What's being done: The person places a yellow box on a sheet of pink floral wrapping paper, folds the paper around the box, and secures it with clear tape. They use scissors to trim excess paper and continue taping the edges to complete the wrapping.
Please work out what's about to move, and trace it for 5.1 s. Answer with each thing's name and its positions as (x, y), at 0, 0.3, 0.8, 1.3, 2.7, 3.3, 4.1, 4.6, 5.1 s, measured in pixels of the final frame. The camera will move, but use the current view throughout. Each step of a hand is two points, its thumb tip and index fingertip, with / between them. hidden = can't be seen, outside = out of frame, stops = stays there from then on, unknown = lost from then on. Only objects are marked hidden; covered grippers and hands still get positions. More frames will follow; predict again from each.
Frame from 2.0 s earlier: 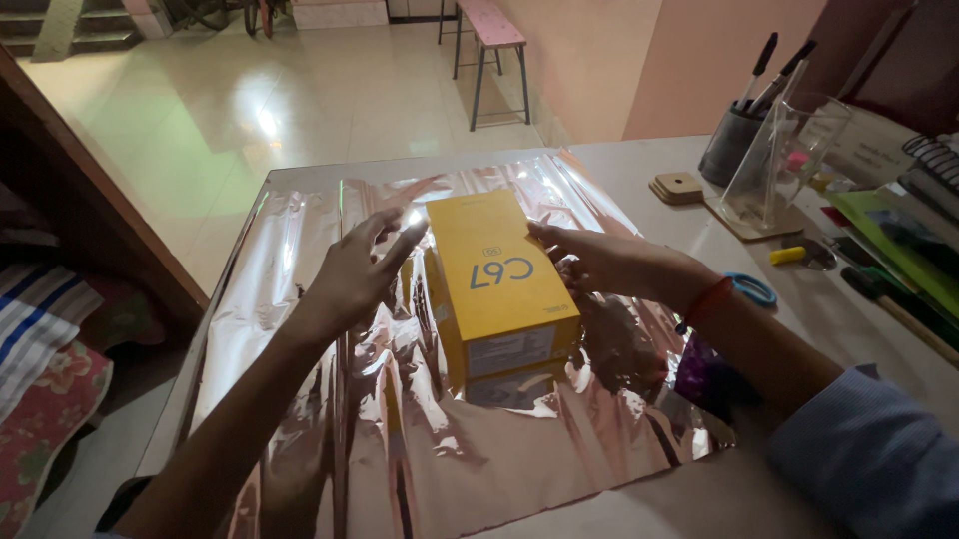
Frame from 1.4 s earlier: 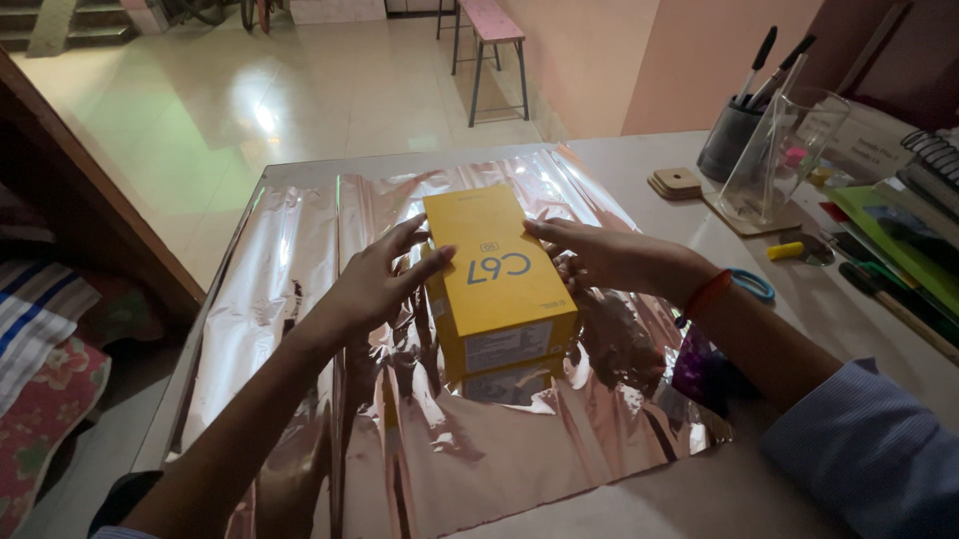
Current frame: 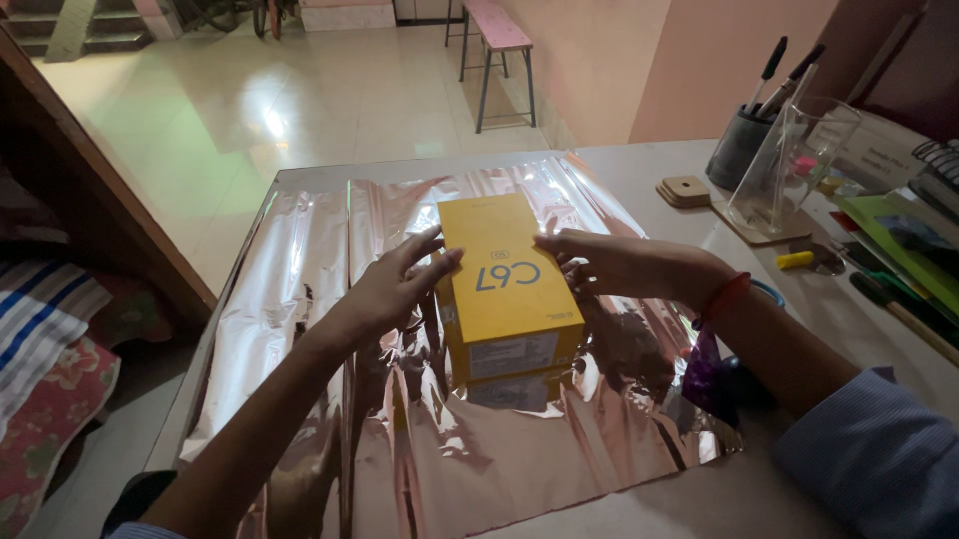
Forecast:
pink floral foil wrapping paper: (442, 367) (442, 367) (442, 367) (447, 365) (440, 364) (495, 391) (532, 335) (536, 332) (541, 332)
left hand: (453, 259)/(443, 226) (369, 230)/(339, 203) (244, 266)/(190, 249) (246, 302)/(210, 317) (265, 227)/(255, 257) (383, 119)/(405, 143) (491, 234)/(488, 206) (502, 246)/(497, 204) (547, 260)/(541, 214)
right hand: (547, 237)/(551, 266) (562, 235)/(543, 256) (542, 248)/(529, 260) (557, 236)/(541, 274) (545, 243)/(527, 277) (535, 238)/(520, 270) (571, 227)/(548, 224) (554, 240)/(527, 244) (553, 251)/(545, 256)

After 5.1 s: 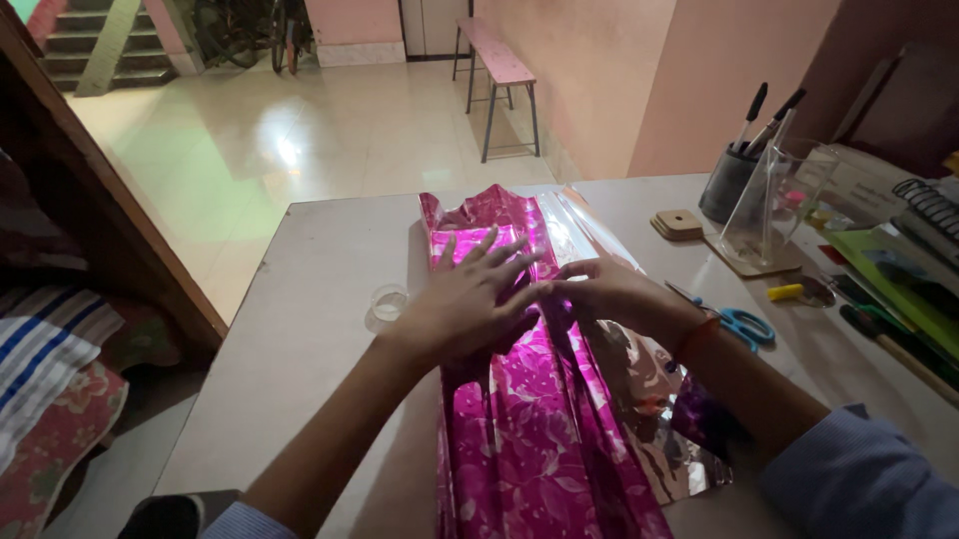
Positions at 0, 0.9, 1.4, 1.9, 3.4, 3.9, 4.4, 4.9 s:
left hand: (543, 293)/(537, 249) (539, 300)/(528, 249) (540, 300)/(521, 263) (533, 287)/(526, 270) (530, 286)/(512, 254) (487, 248)/(488, 229) (455, 266)/(433, 228) (455, 255)/(442, 221)
right hand: (550, 284)/(543, 288) (556, 307)/(547, 284) (550, 285)/(542, 303) (545, 297)/(541, 300) (535, 296)/(527, 280) (539, 296)/(523, 291) (541, 301)/(536, 289) (537, 298)/(522, 275)

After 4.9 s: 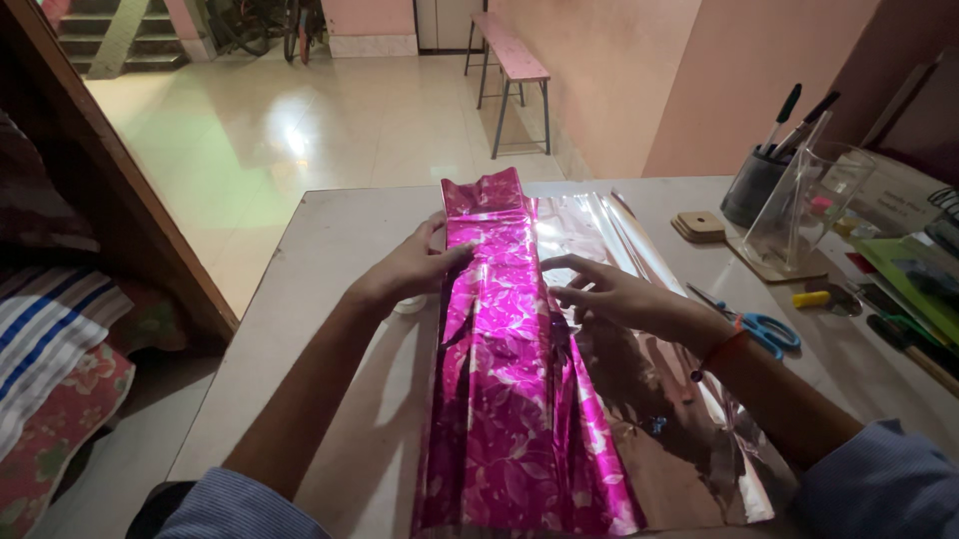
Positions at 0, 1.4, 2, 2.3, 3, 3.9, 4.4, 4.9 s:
left hand: (471, 247)/(458, 213) (518, 269)/(506, 214) (555, 295)/(566, 274) (556, 293)/(554, 271) (553, 297)/(543, 294) (582, 249)/(560, 264) (566, 262)/(561, 261) (565, 264)/(565, 253)
right hand: (553, 294)/(538, 270) (549, 297)/(537, 274) (555, 307)/(547, 288) (553, 309)/(546, 294) (555, 307)/(543, 286) (548, 304)/(535, 287) (550, 306)/(540, 287) (555, 309)/(545, 282)

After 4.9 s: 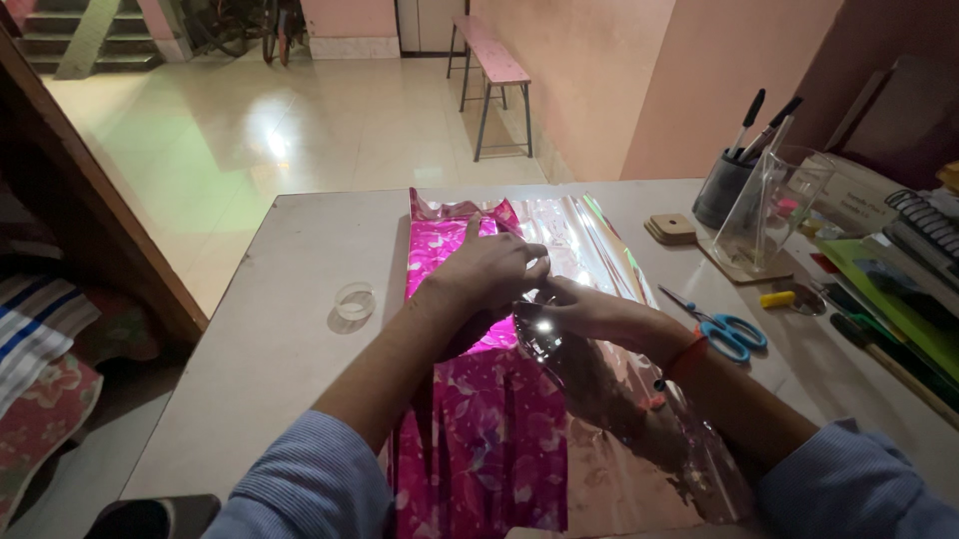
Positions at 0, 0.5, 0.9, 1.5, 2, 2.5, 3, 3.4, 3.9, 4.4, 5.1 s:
clear tape roll: (354, 301) (354, 301) (354, 301) (354, 301) (354, 301) (351, 307) (423, 198) (493, 253) (500, 271) (511, 270) (498, 264)
left hand: (541, 267)/(542, 257) (558, 240)/(545, 253) (492, 267)/(493, 228) (494, 285)/(488, 230) (420, 228)/(427, 205) (364, 325)/(374, 297) (421, 203)/(443, 184) (489, 252)/(499, 220) (494, 263)/(497, 246) (505, 280)/(501, 258) (494, 266)/(503, 237)
right hand: (532, 313)/(523, 286) (527, 312)/(517, 297) (524, 310)/(515, 302) (532, 295)/(523, 290) (596, 225)/(592, 223) (544, 250)/(532, 242) (518, 254)/(493, 231) (522, 243)/(499, 254) (526, 254)/(507, 281) (541, 250)/(532, 283) (532, 258)/(501, 261)

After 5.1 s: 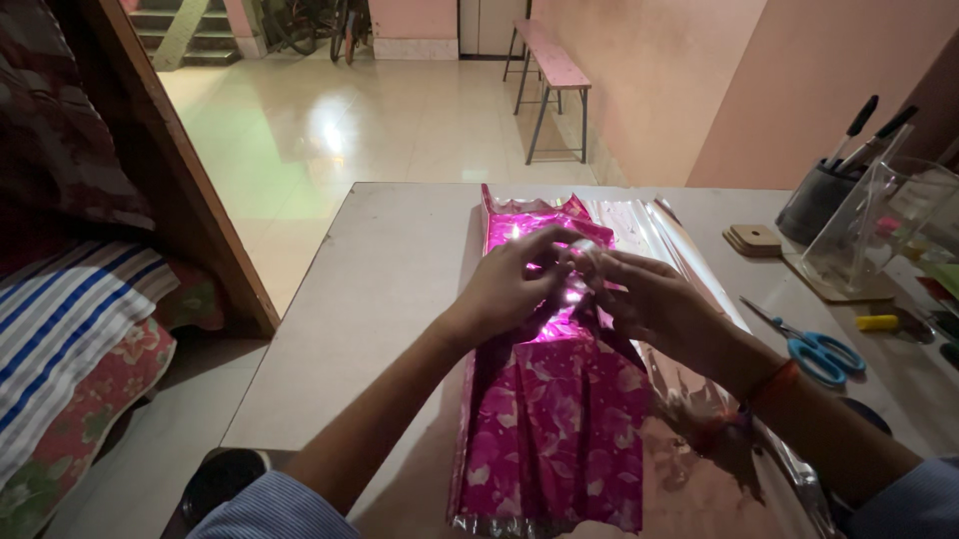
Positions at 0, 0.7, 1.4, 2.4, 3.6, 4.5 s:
left hand: (574, 266)/(583, 238) (576, 269)/(575, 254) stops
right hand: (615, 261)/(578, 262) (620, 252)/(596, 282) (609, 280)/(584, 289) (622, 271)/(592, 290) (628, 270)/(590, 287) (622, 279)/(607, 311)

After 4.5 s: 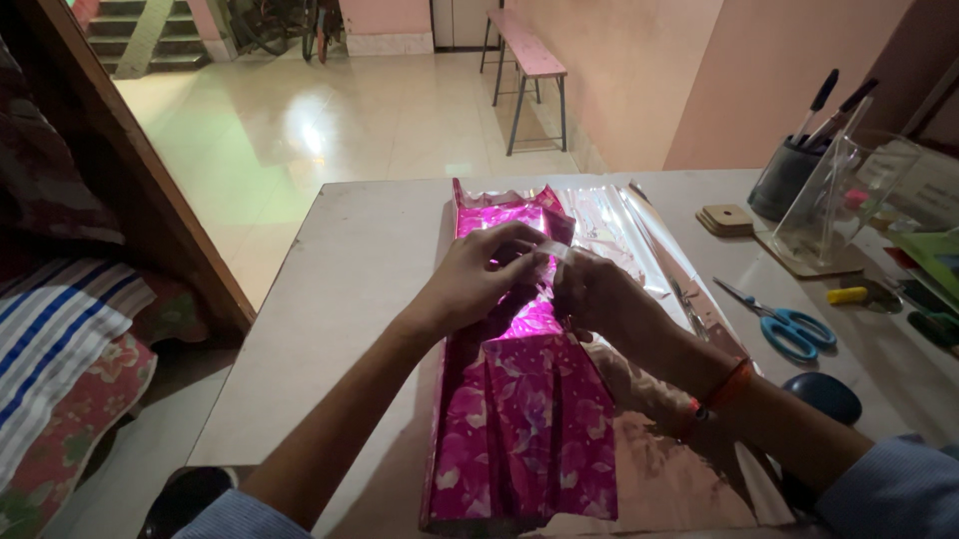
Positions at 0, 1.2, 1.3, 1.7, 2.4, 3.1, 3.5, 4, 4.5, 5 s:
clear tape roll: (553, 260) (552, 258) (553, 257) (553, 256) (551, 258) (553, 244) (555, 245) (559, 250) (556, 253) (572, 242)
left hand: (542, 255)/(544, 244) (538, 253)/(542, 244) (539, 253)/(543, 242) (542, 252)/(545, 243) (540, 254)/(544, 244) (538, 235)/(553, 219) (552, 242)/(553, 233) (530, 260)/(538, 249) (556, 257)/(543, 246) (574, 236)/(551, 207)
right hand: (591, 264)/(579, 298) (587, 263)/(574, 288) (592, 261)/(575, 292) (589, 258)/(574, 291) (585, 262)/(568, 281) (571, 267)/(544, 260) (563, 265)/(544, 255) (563, 269)/(555, 267) (563, 264)/(558, 266) (571, 258)/(547, 245)

